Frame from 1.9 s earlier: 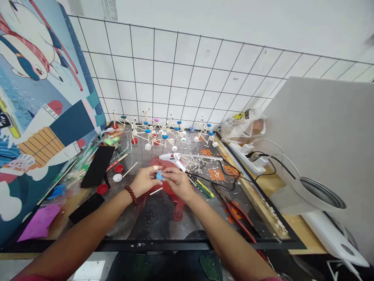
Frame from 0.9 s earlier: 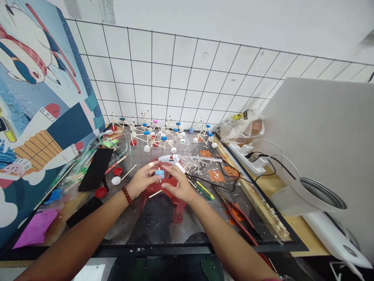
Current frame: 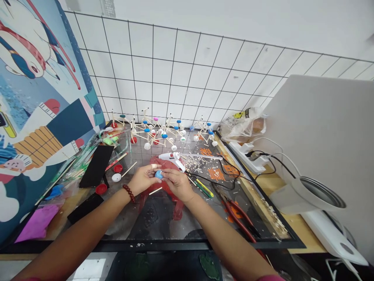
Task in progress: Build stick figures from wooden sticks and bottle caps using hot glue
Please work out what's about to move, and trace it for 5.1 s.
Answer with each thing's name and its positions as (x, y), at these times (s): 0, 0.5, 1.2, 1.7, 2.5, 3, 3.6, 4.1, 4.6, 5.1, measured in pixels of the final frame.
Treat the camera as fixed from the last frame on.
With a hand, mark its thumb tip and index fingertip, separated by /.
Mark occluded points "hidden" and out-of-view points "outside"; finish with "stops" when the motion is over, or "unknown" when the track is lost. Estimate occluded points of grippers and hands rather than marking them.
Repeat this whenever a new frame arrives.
blue bottle cap: (161, 176) (160, 176) (163, 174) (162, 175) (162, 172) (164, 175) (165, 173) (165, 171) (164, 172) (167, 169)
left hand: (163, 182)/(163, 167) (163, 183)/(162, 168) (162, 177)/(161, 162) (162, 179)/(163, 166) (161, 174)/(160, 159) (161, 176)/(158, 157) (162, 176)/(159, 157) (162, 176)/(159, 158) (159, 170)/(157, 160) (160, 172)/(158, 158)
right hand: (163, 178)/(158, 175) (164, 178)/(158, 176) (165, 177)/(161, 170) (164, 178)/(159, 172) (162, 179)/(163, 162) (163, 180)/(163, 170) (163, 179)/(165, 170) (167, 172)/(167, 174) (169, 172)/(167, 174) (170, 171)/(169, 170)

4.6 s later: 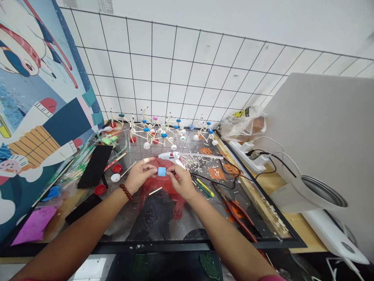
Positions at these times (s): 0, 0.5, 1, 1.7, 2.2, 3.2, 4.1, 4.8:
left hand: (158, 170)/(156, 159) (160, 172)/(158, 157) (160, 171)/(158, 161) (156, 177)/(155, 180) (158, 180)/(157, 179) (164, 179)/(165, 169) (162, 180)/(162, 166) (162, 179)/(162, 164)
right hand: (169, 172)/(167, 174) (170, 171)/(169, 170) (163, 177)/(163, 167) (164, 178)/(161, 167) (161, 181)/(159, 170) (161, 179)/(160, 172) (162, 177)/(157, 171) (161, 178)/(159, 169)

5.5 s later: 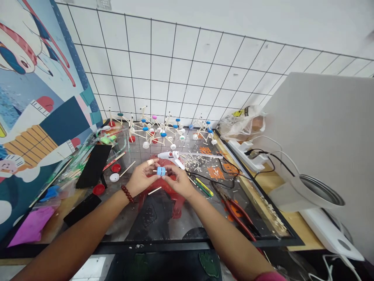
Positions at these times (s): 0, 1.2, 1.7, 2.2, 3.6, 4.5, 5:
blue bottle cap on a wooden stick: (159, 171) (159, 171) (158, 171) (151, 163) (158, 169) (150, 159) (151, 161)
blue bottle cap: (164, 172) (163, 172) (162, 172) (155, 163) (165, 172) (165, 179) (165, 179)
left hand: (161, 176)/(159, 160) (162, 177)/(159, 159) (161, 177)/(159, 159) (155, 166)/(149, 153) (161, 175)/(158, 160) (149, 160)/(149, 155) (149, 163)/(148, 159)
right hand: (162, 177)/(161, 169) (163, 177)/(160, 166) (161, 179)/(160, 164) (175, 165)/(180, 170) (162, 178)/(163, 169) (178, 165)/(182, 164) (174, 167)/(175, 164)

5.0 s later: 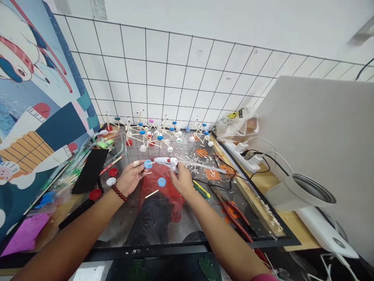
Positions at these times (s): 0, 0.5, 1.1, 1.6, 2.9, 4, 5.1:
left hand: (146, 166)/(145, 163) (143, 164)/(140, 158) (143, 164)/(140, 158) (142, 164)/(139, 157) (142, 164)/(139, 155) (145, 167)/(143, 157) (145, 165)/(140, 156)

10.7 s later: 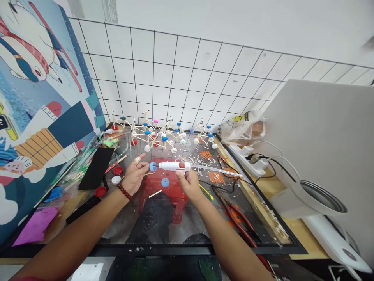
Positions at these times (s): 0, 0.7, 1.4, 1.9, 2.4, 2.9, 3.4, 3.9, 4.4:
blue bottle cap on a wooden stick: (153, 166) (151, 165) (150, 162) (150, 162) (150, 162) (156, 168) (159, 170) (160, 173) (162, 175)
blue bottle cap: (165, 183) (165, 183) (165, 183) (165, 183) (165, 182) (172, 170) (169, 172) (169, 175) (169, 176)
white hot glue gun: (175, 166) (175, 165) (176, 159) (168, 154) stops
left hand: (151, 166)/(145, 154) (149, 165)/(144, 154) (146, 163)/(141, 154) (146, 163)/(142, 155) (147, 163)/(143, 155) (153, 166)/(149, 157) (157, 170)/(151, 156) (159, 172)/(154, 157) (160, 173)/(155, 158)
right hand: (176, 171)/(174, 169) (177, 169)/(175, 170) (176, 163)/(176, 162) (169, 163)/(170, 157) (166, 183)/(167, 174) (169, 174)/(170, 169) (167, 177)/(168, 169) (166, 180)/(168, 172) (166, 182)/(168, 172)

